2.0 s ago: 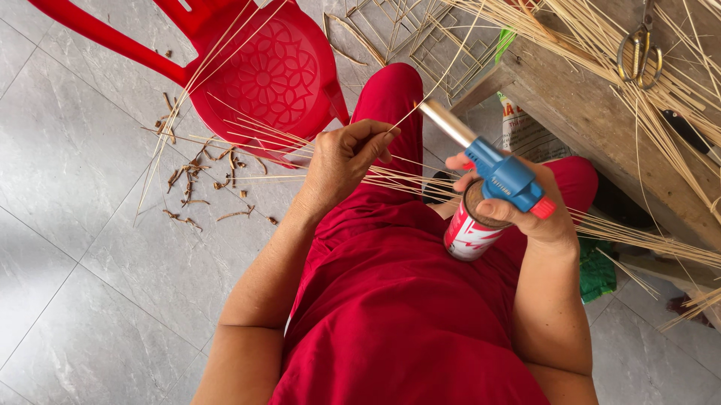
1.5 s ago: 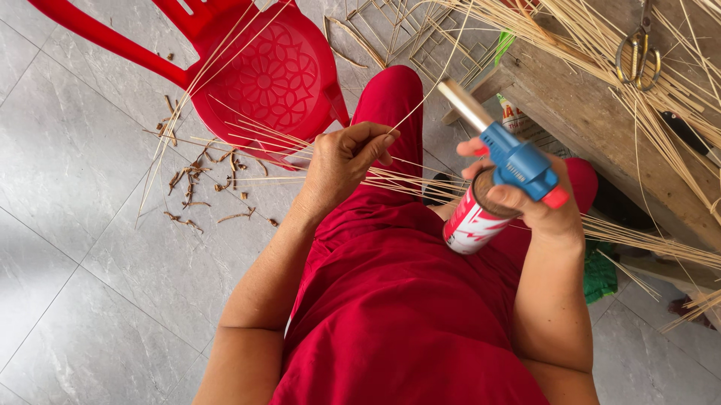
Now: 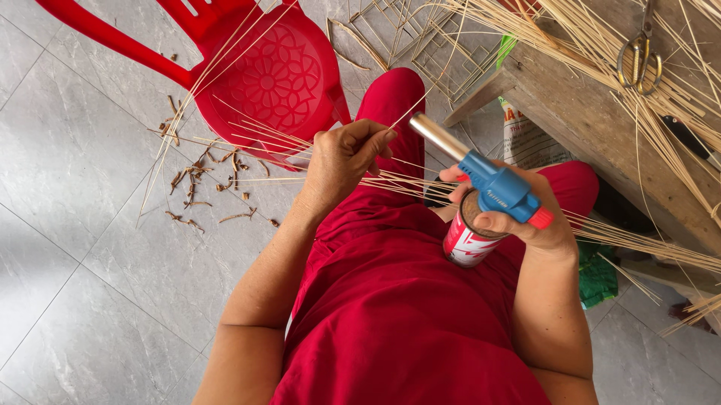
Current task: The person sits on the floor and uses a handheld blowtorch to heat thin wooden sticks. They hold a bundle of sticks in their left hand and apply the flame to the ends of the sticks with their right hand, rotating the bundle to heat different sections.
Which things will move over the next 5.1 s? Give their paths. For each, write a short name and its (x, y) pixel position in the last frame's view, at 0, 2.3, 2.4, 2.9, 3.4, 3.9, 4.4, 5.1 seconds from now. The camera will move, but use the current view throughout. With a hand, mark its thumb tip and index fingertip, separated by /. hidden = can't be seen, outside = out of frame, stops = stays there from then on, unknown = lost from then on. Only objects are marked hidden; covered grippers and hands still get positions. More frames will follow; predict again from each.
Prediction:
blue blowtorch with red and white gas canister: (486, 205) (619, 164) (615, 162) (612, 161) (607, 181) (614, 191) (634, 208) (719, 291)
thin bamboo stick: (434, 85) hidden (416, 53) (249, 12) (54, 107) hidden hidden hidden
left hand: (390, 135)/(391, 136) outside outside (260, 34)/(276, 29) (64, 136)/(76, 123) (135, 132)/(125, 121) (237, 57)/(218, 31) (328, 119)/(351, 91)
right hand: (477, 222)/(461, 171) (646, 156)/(660, 108) (642, 154)/(649, 107) (635, 145)/(651, 118) (639, 167)/(647, 141) (646, 185)/(654, 155) (664, 204)/(681, 167) outside

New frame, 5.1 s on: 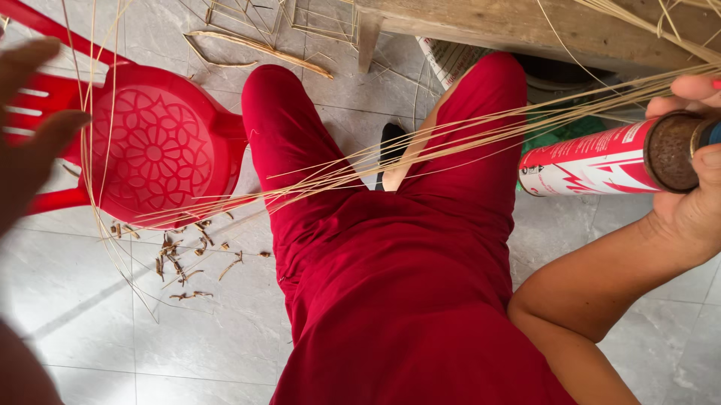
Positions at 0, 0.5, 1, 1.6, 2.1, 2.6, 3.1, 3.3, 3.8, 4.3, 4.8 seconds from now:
blue blowtorch with red and white gas canister: (665, 152) (675, 171) (596, 146) (488, 129) (457, 132) (483, 148) (482, 158) (465, 164) (533, 115) (595, 68) (612, 60)
thin bamboo stick: hidden hidden (411, 53) (395, 122) (357, 165) (367, 107) (317, 94) (321, 101) (334, 121) (336, 133) (338, 140)
left hand: (156, 210)/(175, 158) (436, 130)/(437, 104) (378, 81)/(385, 79) (247, 223)/(252, 199) (270, 262)/(275, 215) (355, 129)/(362, 110) (276, 158)/(282, 140) (279, 167)/(285, 149) (281, 190)/(287, 174) (279, 204)/(284, 186) (280, 209)/(285, 191)
right hand: (698, 154)/(702, 114) (707, 172)/outside (582, 153)/(608, 81) (479, 143)/(476, 59) (457, 136)/(447, 64) (498, 159)/(484, 70) (482, 166)/(473, 103) (460, 177)/(445, 117) (548, 107)/(546, 40) (623, 45)/outside (645, 29)/outside

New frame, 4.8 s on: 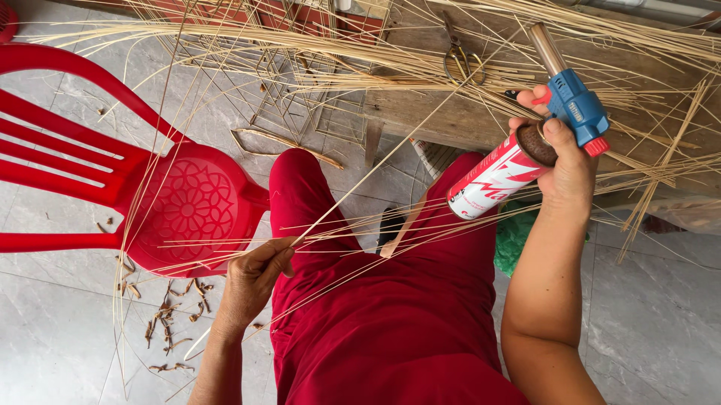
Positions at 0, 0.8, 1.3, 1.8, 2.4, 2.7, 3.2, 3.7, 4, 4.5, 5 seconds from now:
blue blowtorch with red and white gas canister: (536, 141) (490, 187) (460, 212) (453, 214) (439, 231) (460, 212) (424, 229) (434, 191) (446, 213) (453, 189) (426, 223)
thin bamboo stick: (342, 199) (334, 195) (334, 191) (333, 190) (342, 176) (348, 175) (375, 153) (358, 175) (343, 169) (346, 162) (345, 161)
left hand: (291, 253)/(296, 239) (287, 247)/(292, 235) (287, 243)/(291, 229) (289, 238)/(294, 226) (302, 220)/(309, 207) (310, 216)/(316, 201) (341, 196)/(349, 181) (321, 214)/(325, 203) (309, 209)/(312, 198) (312, 205)/(316, 195) (316, 201)/(321, 192)
right hand: (549, 121)/(545, 94) (497, 186)/(481, 146) (458, 221)/(440, 179) (455, 222)/(436, 180) (435, 248)/(415, 208) (462, 216)/(445, 173) (427, 242)/(408, 188) (437, 191)/(420, 148) (446, 220)/(426, 183) (456, 181)/(444, 149) (424, 235)/(402, 200)

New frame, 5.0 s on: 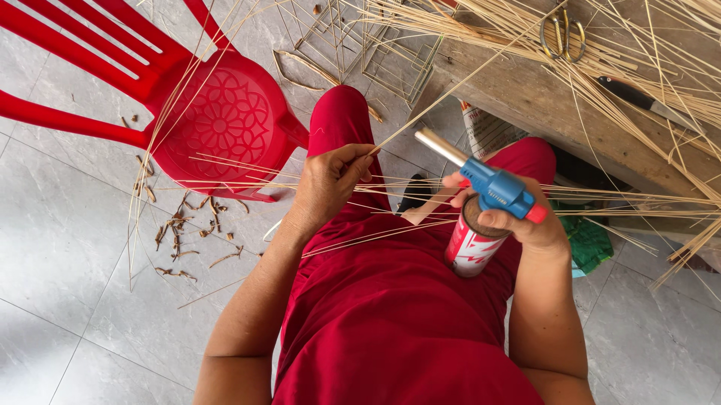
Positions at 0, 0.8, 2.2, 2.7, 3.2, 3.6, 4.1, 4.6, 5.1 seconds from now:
blue blowtorch with red and white gas canister: (486, 209) (507, 195) (495, 195) (488, 194) (499, 185) (519, 166) (473, 166) (504, 162) (490, 204)
thin bamboo stick: (412, 121) (421, 122) (409, 123) (406, 120) (407, 125) (410, 125) (428, 142) (400, 136) (406, 128)
left hand: (370, 157)/(375, 149) (374, 161)/(379, 150) (369, 155)/(371, 148) (367, 154)/(370, 147) (368, 156)/(371, 149) (372, 157)/(375, 149) (400, 167)/(403, 153) (356, 169)/(359, 161) (362, 162)/(365, 153)
right hand: (481, 221)/(464, 179) (510, 198)/(496, 154) (491, 193)/(479, 154) (484, 191)/(472, 157) (498, 179)/(484, 146) (528, 149)/(519, 121) (475, 160)/(465, 115) (512, 155)/(501, 110) (489, 206)/(478, 165)

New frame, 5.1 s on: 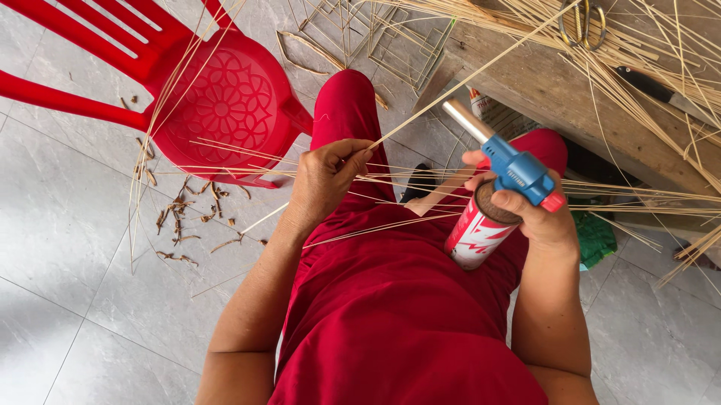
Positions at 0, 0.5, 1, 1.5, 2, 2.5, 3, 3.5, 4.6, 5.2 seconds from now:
blue blowtorch with red and white gas canister: (498, 197) (529, 176) (566, 143) (523, 180) (496, 179) (517, 146) (491, 200) (497, 193) (517, 153) (499, 204)
thin bamboo stick: (413, 117) (412, 117) (415, 116) (423, 110) (448, 117) (420, 142) (412, 114) (412, 114) (433, 140) (417, 112)
left hand: (367, 152)/(370, 143) (365, 153)/(369, 145) (362, 156)/(365, 148) (374, 147)/(376, 139) (409, 143)/(413, 133) (367, 171)/(374, 163) (370, 148)/(372, 140) (370, 149)/(373, 141) (378, 164)/(385, 155) (373, 143)/(375, 137)
right hand: (497, 199)/(487, 157) (538, 169)/(529, 126) (583, 126)/(574, 94) (528, 178)/(512, 135) (505, 182)/(488, 126) (529, 139)/(518, 90) (486, 204)/(474, 166) (495, 193)/(483, 150) (524, 148)/(516, 95) (496, 211)/(485, 166)

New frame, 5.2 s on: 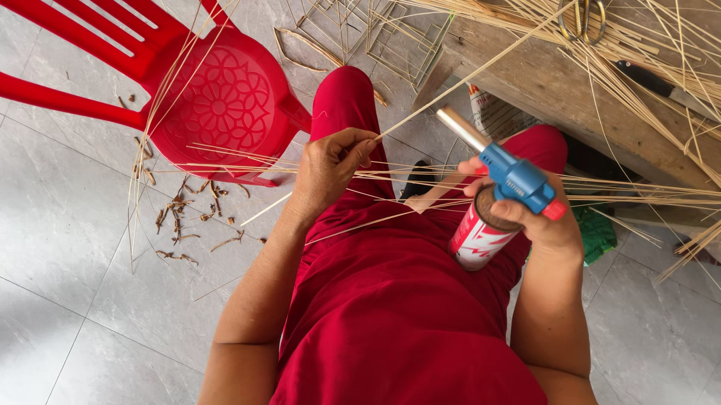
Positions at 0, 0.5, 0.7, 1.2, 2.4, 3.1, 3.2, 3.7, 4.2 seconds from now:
blue blowtorch with red and white gas canister: (498, 204) (497, 196) (500, 192) (483, 182) (511, 176) (524, 169) (504, 180) (490, 151) (527, 135)
thin bamboo stick: (417, 113) (416, 112) (416, 112) (431, 115) (412, 108) (417, 111) (425, 108) (433, 115) (441, 117)
left hand: (373, 143)/(375, 137) (372, 144)/(375, 138) (373, 143)/(376, 137) (393, 142)/(396, 138) (365, 145)/(370, 139) (370, 146)/(374, 140) (378, 144)/(382, 138) (381, 156)/(389, 145) (380, 154)/(385, 143)
right hand: (495, 210)/(484, 166) (494, 197)/(483, 157) (496, 194)/(486, 152) (482, 184)/(477, 132) (515, 169)/(508, 127) (533, 158)/(525, 117) (511, 179)/(496, 129) (497, 146)/(488, 95) (539, 122)/(539, 69)

